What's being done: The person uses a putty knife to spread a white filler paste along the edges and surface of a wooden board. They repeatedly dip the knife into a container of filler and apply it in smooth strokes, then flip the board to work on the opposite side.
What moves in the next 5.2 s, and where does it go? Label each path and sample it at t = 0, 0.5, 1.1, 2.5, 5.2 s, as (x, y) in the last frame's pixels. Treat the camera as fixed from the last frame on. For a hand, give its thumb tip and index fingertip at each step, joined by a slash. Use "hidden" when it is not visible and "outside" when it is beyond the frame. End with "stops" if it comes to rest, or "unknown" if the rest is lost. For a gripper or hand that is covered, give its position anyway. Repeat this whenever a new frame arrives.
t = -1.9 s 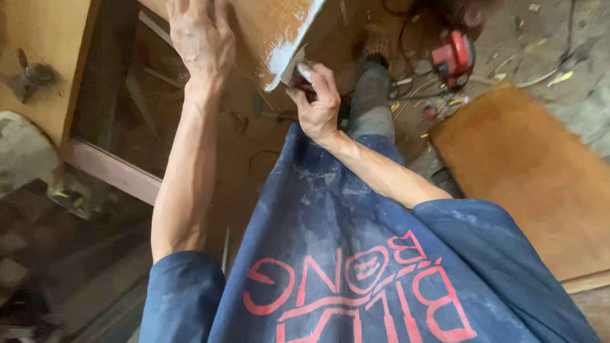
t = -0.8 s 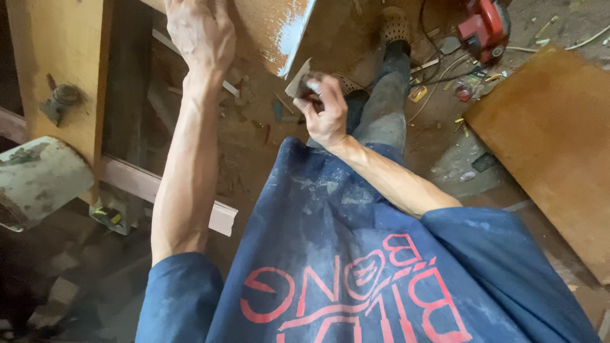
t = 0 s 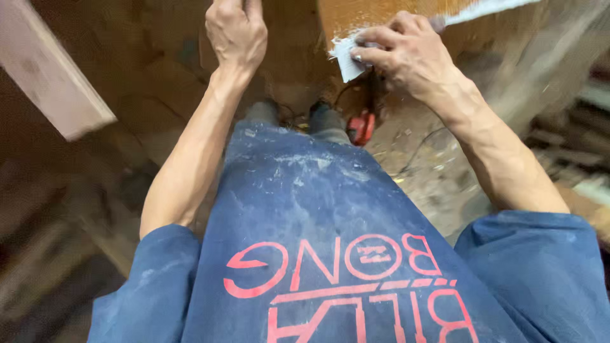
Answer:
putty knife with dark handle: (370, 50) (347, 17) (359, 17) outside (330, 42)
left hand: outside/(249, 3) (224, 20)/(233, 35) (211, 28)/(213, 17) outside unknown
right hand: (385, 74)/(356, 56) (364, 19)/(335, 31) (380, 23)/(354, 26) outside (348, 55)/(318, 58)

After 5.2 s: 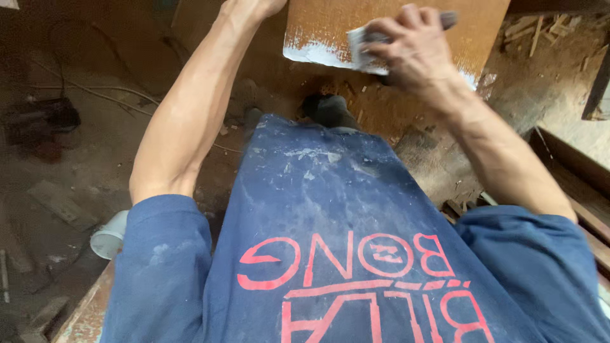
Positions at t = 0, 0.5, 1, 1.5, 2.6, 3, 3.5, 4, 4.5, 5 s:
putty knife with dark handle: (379, 44) (424, 50) (352, 61) (375, 77) (432, 61) (433, 68) (426, 69) (484, 64) (416, 72) (401, 61)
right hand: (389, 62)/(362, 54) (427, 68)/(401, 58) (365, 77)/(341, 67) (388, 94)/(368, 82) (443, 76)/(422, 68) (448, 81)/(426, 73) (441, 86)/(426, 76) (477, 76)/(479, 67) (404, 69)/(427, 67) (390, 63)/(410, 57)

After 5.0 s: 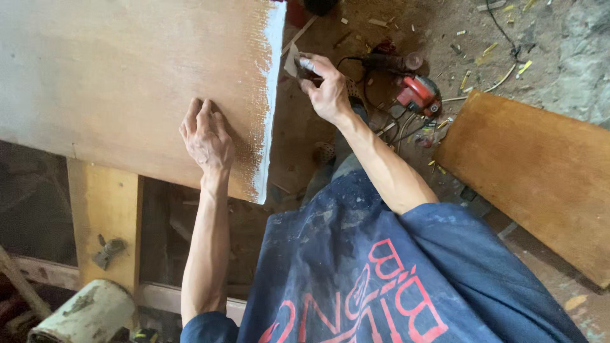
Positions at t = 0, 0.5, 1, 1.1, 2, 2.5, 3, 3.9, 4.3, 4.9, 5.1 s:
putty knife with dark handle: (301, 68) (303, 61) (308, 46) (305, 33) (316, 66) (307, 63) (297, 83) (302, 107) (288, 125) (292, 104) (290, 104)
left hand: (215, 114)/(207, 101) (215, 111)/(207, 98) (216, 111)/(207, 97) (216, 110)/(208, 96) (228, 105)/(220, 87) (227, 105)/(220, 87) (226, 105)/(220, 86) (230, 105)/(226, 85) (225, 102)/(221, 81) stops
right hand: (302, 79)/(299, 58) (302, 69)/(299, 49) (305, 57)/(303, 38) (301, 54)/(304, 33) (308, 78)/(313, 60) (300, 82)/(305, 64) (298, 95)/(300, 81) (296, 121)/(304, 102) (291, 134)/(289, 122) (296, 103)/(290, 109) (287, 107)/(279, 105)

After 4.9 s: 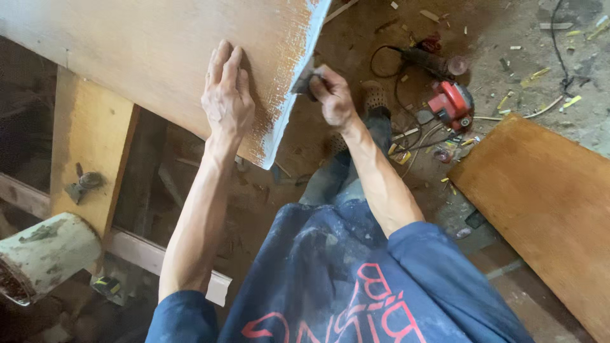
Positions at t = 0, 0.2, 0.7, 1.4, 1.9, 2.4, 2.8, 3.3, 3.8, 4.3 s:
putty knife with dark handle: (310, 82) (309, 82) (309, 87) (303, 69) (303, 101) (302, 112) (292, 134) (294, 134) (317, 102) (313, 13)
left hand: (240, 71)/(237, 47) (238, 71)/(235, 47) (241, 72)/(236, 46) (219, 79)/(217, 64) (224, 80)/(224, 63) (231, 82)/(230, 64) (228, 81)/(228, 64) (234, 79)/(234, 69) (215, 95)/(213, 84) (255, 122)/(248, 114)
right hand: (314, 80)/(308, 87) (305, 85)/(297, 82) (312, 89)/(303, 93) (298, 89)/(301, 61) (296, 115)/(299, 94) (298, 126)/(299, 110) (285, 144)/(290, 129) (287, 146)/(294, 131) (329, 112)/(313, 103) outside/(311, 34)

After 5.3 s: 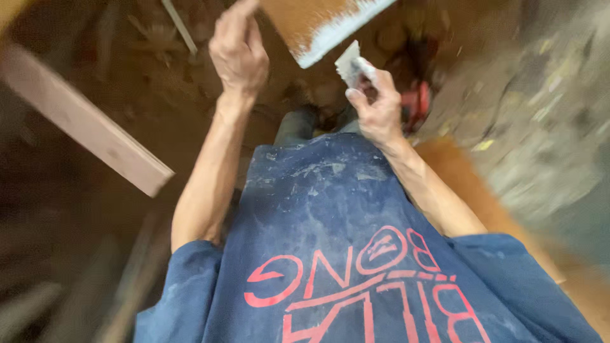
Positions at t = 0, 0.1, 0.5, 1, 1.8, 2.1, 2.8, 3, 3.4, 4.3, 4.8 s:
putty knife with dark handle: (358, 74) (349, 76) (324, 67) (321, 79) (346, 45) (349, 43) (352, 55) (368, 15) (365, 35) (359, 34) outside
left hand: (249, 26)/(253, 10) outside outside outside outside outside outside outside outside outside outside
right hand: (349, 92)/(358, 61) (338, 90)/(352, 63) (313, 81)/(328, 61) (314, 86)/(325, 69) (343, 56)/(355, 40) (341, 55)/(356, 45) (347, 60)/(357, 47) (364, 34)/(370, 20) (357, 45)/(365, 36) (350, 51)/(355, 33) (400, 4)/outside

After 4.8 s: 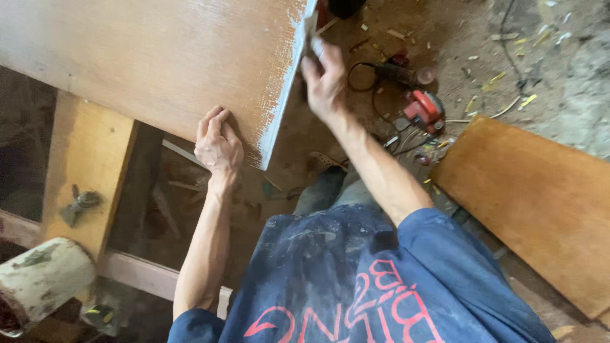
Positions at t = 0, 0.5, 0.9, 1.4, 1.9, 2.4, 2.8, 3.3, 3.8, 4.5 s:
putty knife with dark handle: (312, 40) (376, 35) (322, 34) outside (319, 27) outside (319, 38) (291, 107) (352, 11) outside
left hand: (224, 121)/(227, 112) (255, 144)/(251, 135) (267, 156)/(264, 147) (268, 160)/(265, 153) (263, 157)/(259, 149) (259, 152)/(254, 143) (229, 111)/(222, 101) (226, 72)/(225, 56) (223, 37)/(220, 21) outside
right hand: (307, 66)/(310, 51) (378, 56)/(366, 40) (328, 23)/(324, 42) outside outside/(320, 27) outside (323, 58)/(323, 33) (290, 123)/(290, 108) (346, 25)/(349, 9) outside

